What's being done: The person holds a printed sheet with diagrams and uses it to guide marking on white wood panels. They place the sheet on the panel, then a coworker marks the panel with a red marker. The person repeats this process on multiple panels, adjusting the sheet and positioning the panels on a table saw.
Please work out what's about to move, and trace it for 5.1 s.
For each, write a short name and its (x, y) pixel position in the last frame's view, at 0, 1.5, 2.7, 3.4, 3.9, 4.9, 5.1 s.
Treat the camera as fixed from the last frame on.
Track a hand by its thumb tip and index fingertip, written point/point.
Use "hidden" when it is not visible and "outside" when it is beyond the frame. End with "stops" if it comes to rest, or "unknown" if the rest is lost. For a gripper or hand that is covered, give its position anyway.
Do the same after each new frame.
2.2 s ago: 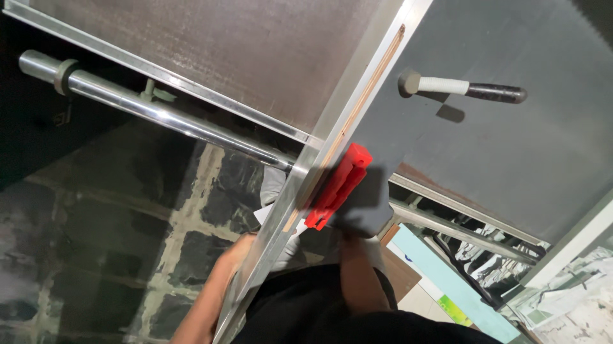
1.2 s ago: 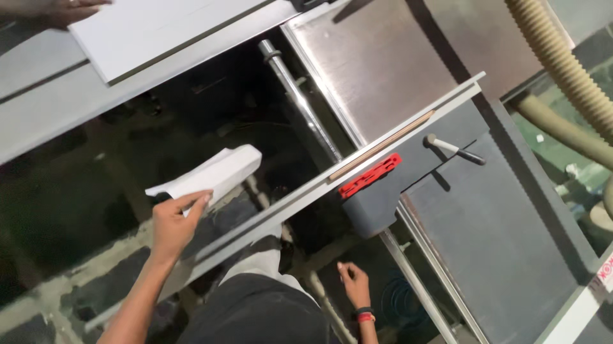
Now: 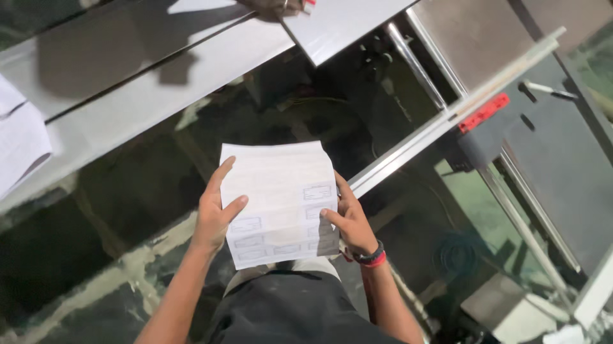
white printed label sheets: (279, 203) (251, 100) (329, 58) (336, 57) (341, 69) (347, 63) (347, 62)
small white sticker label: (326, 246) (252, 151) (340, 95) (348, 98) (340, 109) (351, 102) (353, 101)
left hand: (247, 200)/(235, 159) (224, 77)/(234, 23) (295, 40)/outside (309, 41)/outside (304, 52)/(326, 19) (315, 49)/(331, 15) (318, 49)/(334, 10)
right hand: (324, 213)/(328, 171) (275, 155)/(316, 127) (356, 91)/(388, 75) (360, 103)/(391, 83) (372, 98)/(398, 89) (370, 100)/(398, 88) (368, 103)/(397, 89)

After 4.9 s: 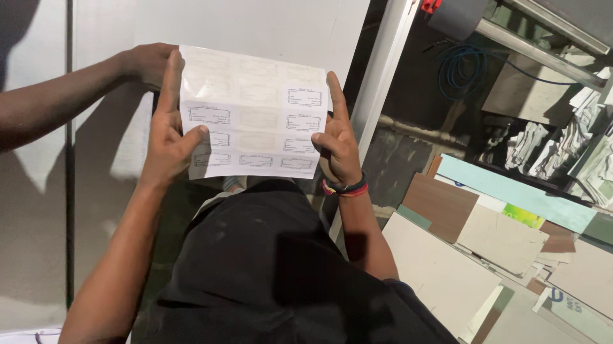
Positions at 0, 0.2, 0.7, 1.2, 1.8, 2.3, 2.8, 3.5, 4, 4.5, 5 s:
white printed label sheets: (253, 113) (252, 111) (249, 110) (251, 110) (262, 108) (250, 104) (249, 125) (238, 130) (241, 143) (235, 141) (237, 130)
small white sticker label: (297, 163) (298, 159) (299, 154) (304, 149) (308, 138) (296, 135) (298, 134) hidden hidden hidden hidden
left hand: (205, 134)/(174, 60) (208, 129)/(172, 53) (207, 124)/(168, 50) (210, 119)/(172, 44) (140, 119)/(202, 78) (259, 141)/(258, 129) (264, 139)/(264, 134) (265, 140)/(270, 140) (266, 151)/(272, 150) (268, 155)/(270, 145) (250, 142)/(265, 124)
right hand: (314, 141)/(332, 76) (314, 145)/(332, 78) (314, 160)/(325, 91) (316, 165)/(325, 97) (313, 151)/(331, 88) (305, 152)/(320, 85) (348, 125)/(352, 114) (271, 149)/(284, 131) (273, 157)/(281, 143) (279, 149)/(284, 142) (281, 139)/(288, 126)

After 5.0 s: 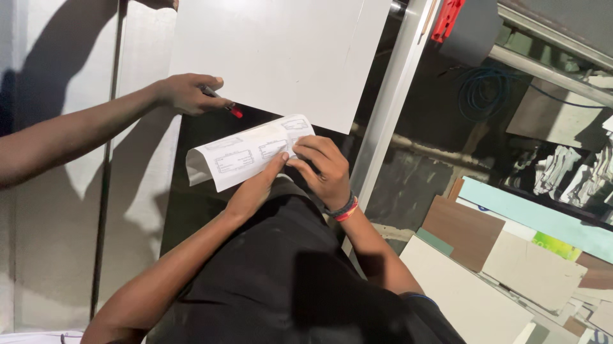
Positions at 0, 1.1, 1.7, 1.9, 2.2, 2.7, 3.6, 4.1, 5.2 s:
white printed label sheets: (251, 151) (215, 162) (211, 165) (217, 160) (209, 163) (191, 159) (185, 157) (192, 164) (214, 160)
small white sticker label: hidden hidden (245, 176) (294, 121) (358, 14) outside (282, 4) (286, 2) (289, 4)
white wood panel: (278, 57) (278, 57) (278, 57) (278, 57) (278, 57) (278, 57) (278, 57) (278, 57) outside
left hand: (263, 162)/(278, 145) (255, 171)/(261, 164) (243, 175)/(249, 172) (233, 168)/(235, 166) (224, 172)/(222, 168) (212, 162)/(205, 161) (206, 163)/(203, 158) (210, 172)/(209, 168) (232, 173)/(232, 167)
right hand: (289, 160)/(296, 148) (266, 173)/(265, 167) (269, 164)/(268, 161) (317, 111)/(309, 113) (369, 12)/(364, 14) outside (278, 31)/(286, 14) (247, 50)/(278, 5) (290, 99)/(299, 82)

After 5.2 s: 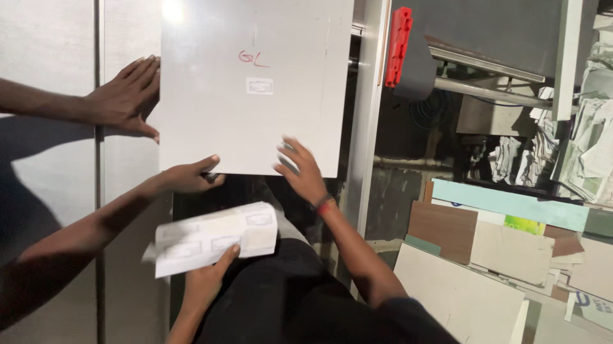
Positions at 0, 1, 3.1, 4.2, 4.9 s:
white printed label sheets: (216, 239) (429, 226) (449, 133) (333, 319) outside
white wood panel: (254, 84) (269, 27) outside hidden hidden
left hand: (236, 249)/(233, 241) (292, 127)/(282, 89) (305, 76)/(304, 61) (232, 317)/(231, 298) outside/(372, 339)
right hand: (275, 166)/(280, 148) (469, 244)/(474, 232) (458, 161)/(458, 151) (369, 327)/(366, 307) outside

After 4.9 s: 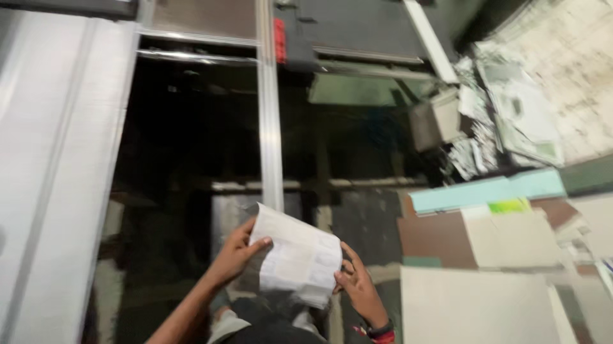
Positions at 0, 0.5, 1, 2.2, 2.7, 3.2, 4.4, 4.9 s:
white printed label sheets: (297, 256) (372, 193) (425, 64) hidden hidden outside (407, 46) (397, 50)
left hand: (270, 238)/(271, 221) (362, 199)/(367, 170) (414, 78)/(421, 55) unknown
right hand: (339, 274)/(343, 247) (452, 267)/(453, 252) (453, 208)/(453, 206) (480, 94)/(474, 101) (481, 89)/(477, 93) (481, 58)/(477, 61) (406, 50)/(405, 54) (400, 55)/(402, 59)

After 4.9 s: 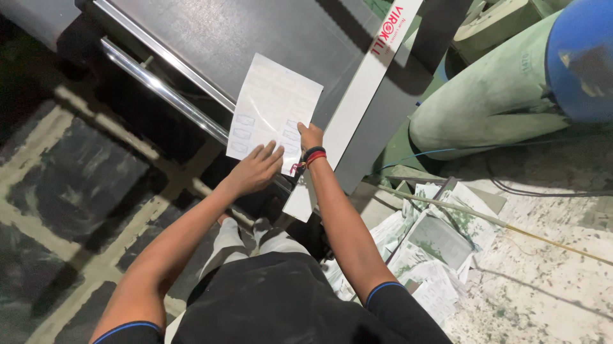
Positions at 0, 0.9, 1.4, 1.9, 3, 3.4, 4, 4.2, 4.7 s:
white printed label sheets: (273, 113) (270, 122) (283, 144) (240, 119) (184, 125) (175, 142) (141, 162) (137, 165) (127, 157)
left hand: (271, 172)/(279, 157) (232, 120)/(230, 124) (157, 115)/(141, 65) (170, 122)/(187, 114) (134, 123)/(150, 120) (155, 134)/(164, 127) (120, 145)/(133, 137) (115, 146)/(129, 140) (86, 157)/(104, 154)
right hand: (298, 121)/(297, 127) (298, 121)/(296, 118) (326, 148)/(321, 134) (299, 138)/(295, 122) (321, 142)/(339, 131) (179, 153)/(169, 128) (113, 155)/(95, 136) (105, 160)/(83, 140) (264, 128)/(272, 110)

